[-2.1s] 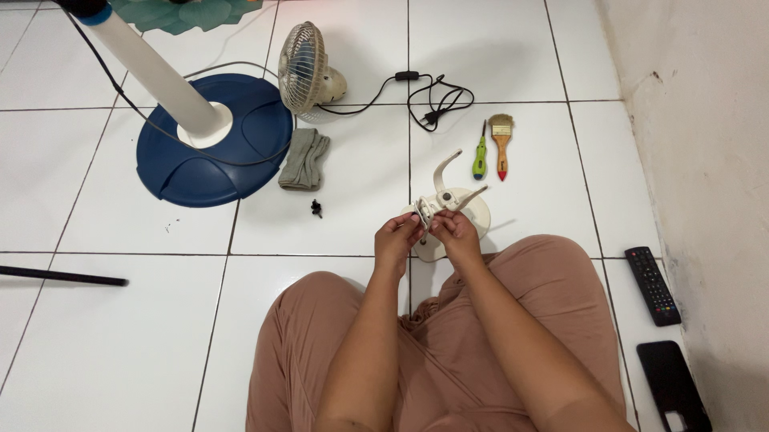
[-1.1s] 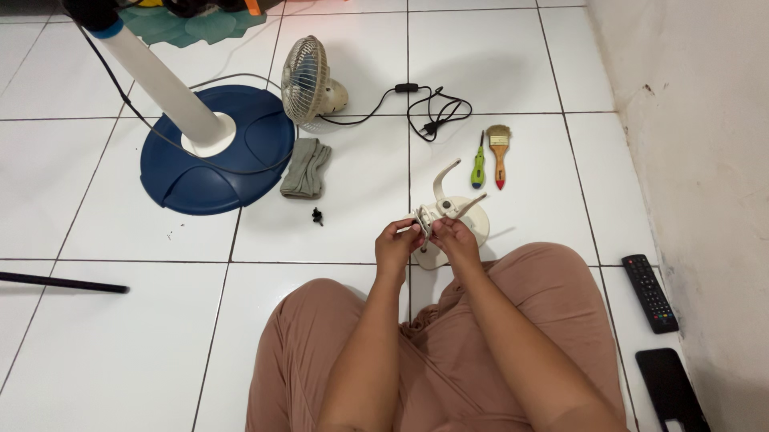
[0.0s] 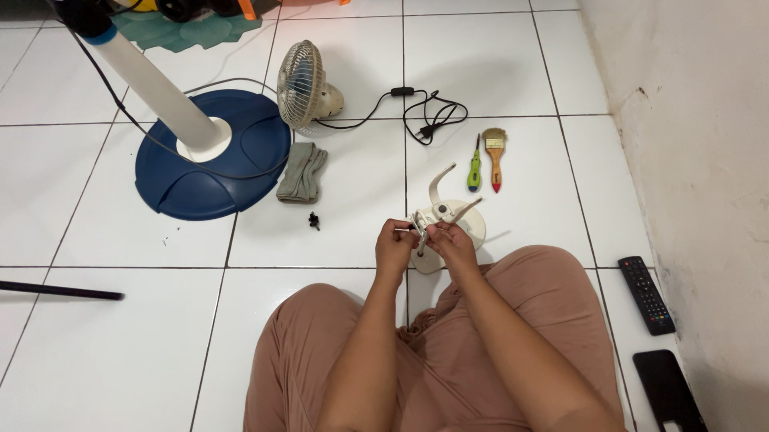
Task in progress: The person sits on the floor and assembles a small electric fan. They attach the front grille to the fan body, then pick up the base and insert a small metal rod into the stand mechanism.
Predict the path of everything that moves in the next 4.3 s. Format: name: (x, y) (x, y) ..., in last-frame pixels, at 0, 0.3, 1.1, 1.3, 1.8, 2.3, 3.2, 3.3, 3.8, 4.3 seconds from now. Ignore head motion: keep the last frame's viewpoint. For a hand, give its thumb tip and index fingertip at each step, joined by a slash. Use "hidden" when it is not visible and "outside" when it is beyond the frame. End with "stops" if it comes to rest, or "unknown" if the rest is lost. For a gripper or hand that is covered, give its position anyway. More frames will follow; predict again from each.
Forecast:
white fan base with forked bracket: (448, 224) (448, 225) (447, 226) (441, 221) (429, 214) (419, 210) stops
small metal rod: (406, 230) (412, 233) (415, 235) (413, 233) (423, 228) (431, 226) stops
left hand: (415, 232)/(410, 228) (413, 233)/(411, 230) (411, 236)/(410, 232) (414, 237)/(409, 232) (422, 237)/(411, 229) (426, 231)/(425, 222) stops
right hand: (433, 228)/(431, 223) (433, 227)/(431, 223) (425, 236)/(430, 224) (424, 236)/(432, 220) (435, 227)/(444, 226) stops

